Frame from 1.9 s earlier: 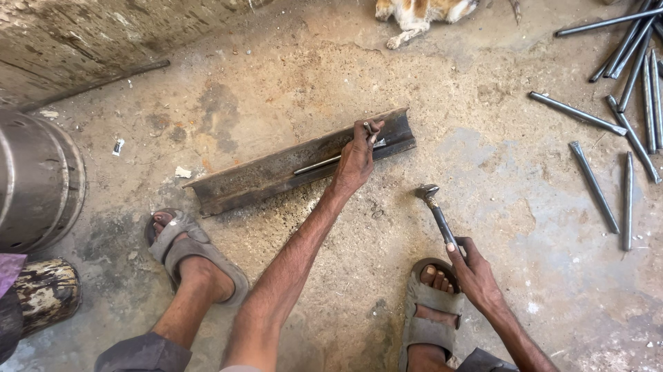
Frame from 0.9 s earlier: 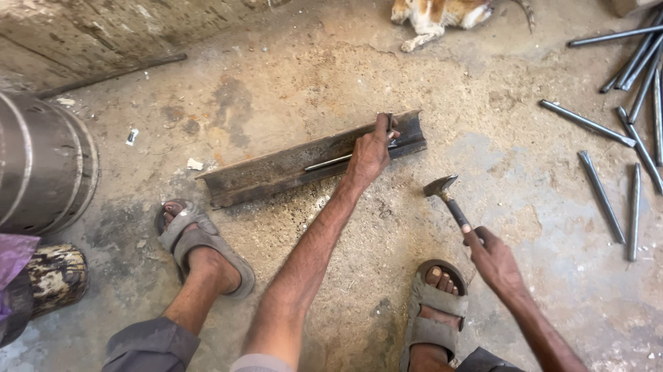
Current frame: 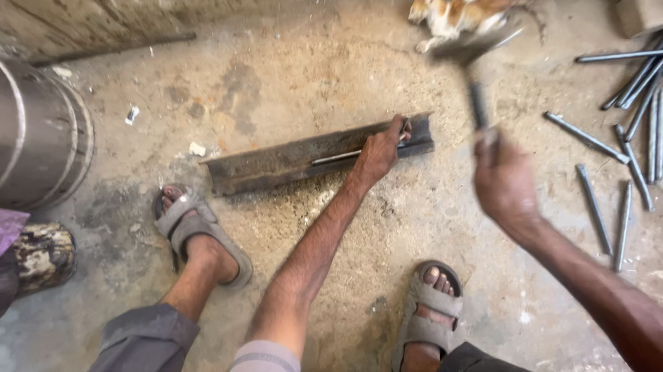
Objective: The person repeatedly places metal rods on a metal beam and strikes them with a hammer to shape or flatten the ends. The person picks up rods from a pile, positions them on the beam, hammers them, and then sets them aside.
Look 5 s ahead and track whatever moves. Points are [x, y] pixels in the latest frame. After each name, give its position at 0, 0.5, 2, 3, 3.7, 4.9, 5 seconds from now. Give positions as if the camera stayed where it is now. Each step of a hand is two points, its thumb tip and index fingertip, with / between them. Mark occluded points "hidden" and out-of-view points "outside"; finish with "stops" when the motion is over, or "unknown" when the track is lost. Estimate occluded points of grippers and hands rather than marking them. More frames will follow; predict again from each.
hammer with dark handle: [476, 93] [441, 127] [512, 213] [486, 213] [461, 222] [464, 212] [468, 180]
small steel punch: [404, 127] [400, 130] [323, 311] [333, 305] [380, 129] [390, 130] [393, 130]
left hand: [390, 139]/[406, 120] [386, 139]/[406, 118] [323, 301]/[335, 302] [327, 299]/[333, 294] [379, 135]/[385, 125] [386, 135]/[386, 123] [387, 136]/[390, 122]
right hand: [485, 120]/[480, 135] [462, 142]/[469, 159] [522, 238]/[501, 257] [495, 239]/[476, 258] [466, 243]/[464, 258] [476, 232]/[469, 246] [485, 211]/[477, 224]

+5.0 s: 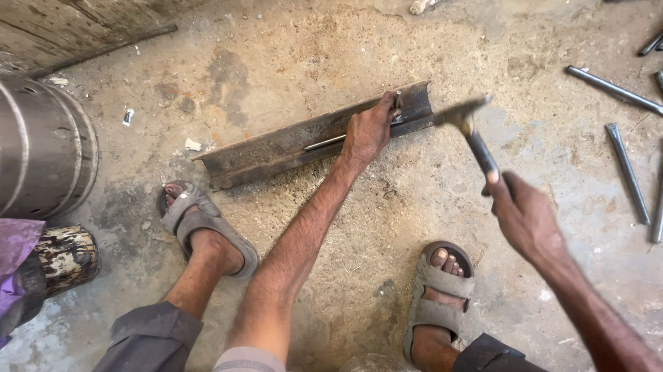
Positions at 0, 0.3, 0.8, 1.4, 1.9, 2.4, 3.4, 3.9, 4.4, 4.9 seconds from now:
hammer with dark handle: [480, 151] [459, 108] [456, 92] [494, 76] [458, 80] [528, 44] [509, 218] [499, 214] [455, 110] [458, 78]
small steel punch: [397, 102] [402, 101] [402, 102] [406, 100] [402, 100] [405, 98] [376, 110] [388, 103] [403, 102] [401, 102]
left hand: [390, 110]/[392, 95] [390, 108]/[397, 91] [393, 108]/[403, 89] [389, 108]/[403, 89] [392, 107]/[404, 82] [391, 105]/[400, 90] [378, 118]/[384, 111] [393, 109]/[397, 95] [399, 110]/[402, 97] [403, 104]/[407, 87]
right hand: [500, 184]/[492, 198] [466, 139]/[474, 158] [477, 123]/[490, 145] [483, 116]/[493, 124] [477, 115]/[493, 129] [505, 101]/[496, 113] [512, 240]/[511, 254] [507, 236]/[503, 250] [467, 140]/[477, 154] [471, 102]/[488, 124]

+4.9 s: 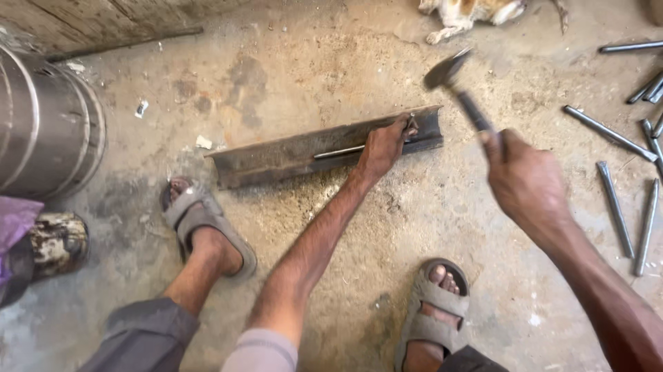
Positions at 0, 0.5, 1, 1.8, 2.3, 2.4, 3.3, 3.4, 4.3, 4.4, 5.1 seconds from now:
hammer with dark handle: [468, 106] [516, 153] [501, 238] [492, 238] [489, 232] [489, 231] [488, 231] [479, 225] [443, 169] [438, 178] [445, 184]
small steel punch: [409, 123] [400, 128] [371, 235] stops
steel rod with flattened end: [362, 148] [362, 148] [364, 147] [394, 155] [423, 181] [421, 180] [394, 176] [382, 171] [374, 175] stops
left hand: [410, 126]/[415, 109] [403, 136]/[406, 133] [356, 165]/[354, 139] [369, 176]/[366, 173] [392, 201]/[388, 199] [391, 200]/[388, 199] [370, 184]/[368, 175] [364, 180]/[361, 169] [361, 191]/[365, 171] stops
right hand: [480, 130]/[492, 152] [522, 197]/[507, 213] [503, 261]/[497, 277] [491, 259]/[489, 272] [488, 252]/[485, 266] [488, 251]/[486, 265] [488, 250]/[482, 266] [481, 248]/[476, 261] [446, 196]/[447, 201] [443, 195]/[442, 202] [452, 210]/[454, 215]

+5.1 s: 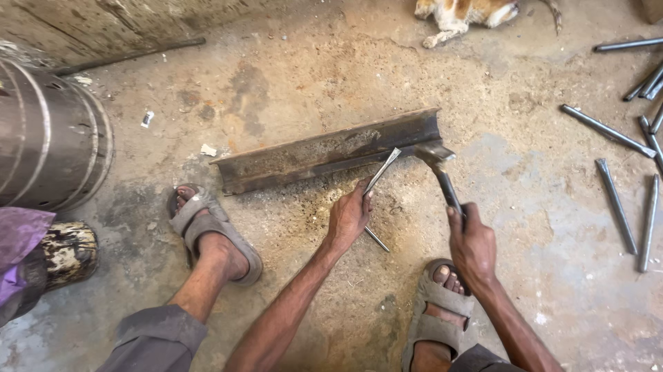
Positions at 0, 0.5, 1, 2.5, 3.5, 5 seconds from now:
hammer with dark handle: [446, 186] [464, 223] [459, 211] [463, 236] stops
steel rod with flattened end: [374, 180] [363, 146] [352, 140] hidden [181, 267] [181, 267]
steel rod with flattened end: [617, 206] [617, 206] [617, 206] [605, 191] [399, 195] [360, 153]
left hand: [367, 197]/[367, 178] [352, 170]/[371, 169] [337, 167]/[359, 166] [224, 220]/[214, 213] [391, 193]/[397, 183] [370, 239]/[376, 234]
right hand: [455, 211]/[457, 217] [466, 246]/[479, 244] [452, 221]/[468, 221] [606, 216]/[608, 213] [407, 226]/[406, 220] [473, 260]/[487, 252]

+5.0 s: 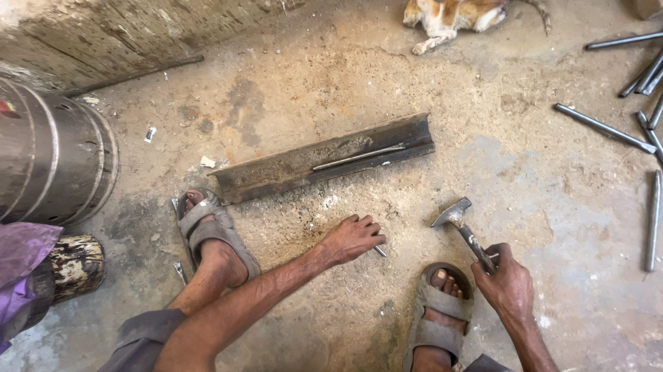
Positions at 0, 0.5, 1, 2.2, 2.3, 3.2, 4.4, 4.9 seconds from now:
hammer with dark handle: [468, 237] [469, 238] [469, 237] [491, 237] [498, 229] [451, 97] [448, 116] [442, 122]
small steel punch: [378, 249] [383, 219] [385, 134] [396, 127] [397, 126] [402, 127] stops
left hand: [372, 245]/[378, 240] [383, 226]/[384, 219] [385, 144]/[383, 128] [393, 138]/[389, 119] [394, 140]/[390, 120] [394, 139]/[401, 120] stops
right hand: [477, 265]/[492, 256] [479, 267]/[491, 256] [475, 262]/[483, 257] [493, 260]/[500, 258] [501, 256]/[511, 251] [480, 131]/[477, 159] [477, 144]/[475, 168] [471, 148]/[469, 166]

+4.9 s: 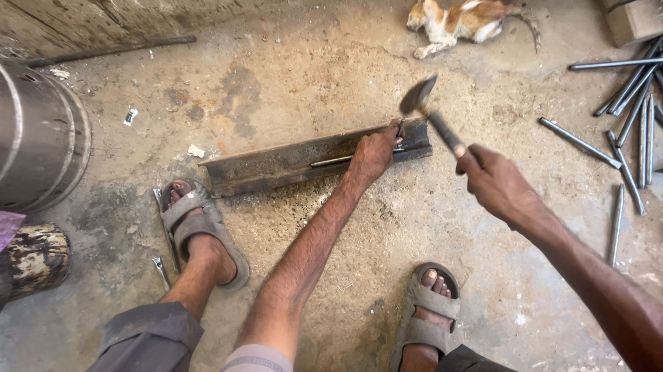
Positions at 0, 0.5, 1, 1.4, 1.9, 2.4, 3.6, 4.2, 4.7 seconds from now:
hammer with dark handle: [440, 127] [436, 122] [473, 96] [486, 84] [439, 129] [501, 134] [430, 127] [515, 135] [480, 271]
small steel punch: [400, 129] [400, 130] [399, 131] [399, 131] [397, 131] [390, 131] [396, 130] [379, 129] [360, 155]
left hand: [384, 143]/[394, 118] [387, 132]/[399, 111] [388, 140]/[397, 115] [386, 140]/[395, 114] [381, 138]/[396, 109] [383, 138]/[387, 122] [385, 140]/[388, 124] [381, 137]/[383, 130] [345, 168]/[346, 151]
right hand: [466, 155]/[461, 172] [462, 143]/[459, 170] [481, 149]/[473, 166] [487, 133]/[478, 160] [457, 149]/[463, 177] [507, 168]/[491, 189] [446, 144]/[448, 172] [522, 168]/[500, 191] [487, 294]/[473, 311]

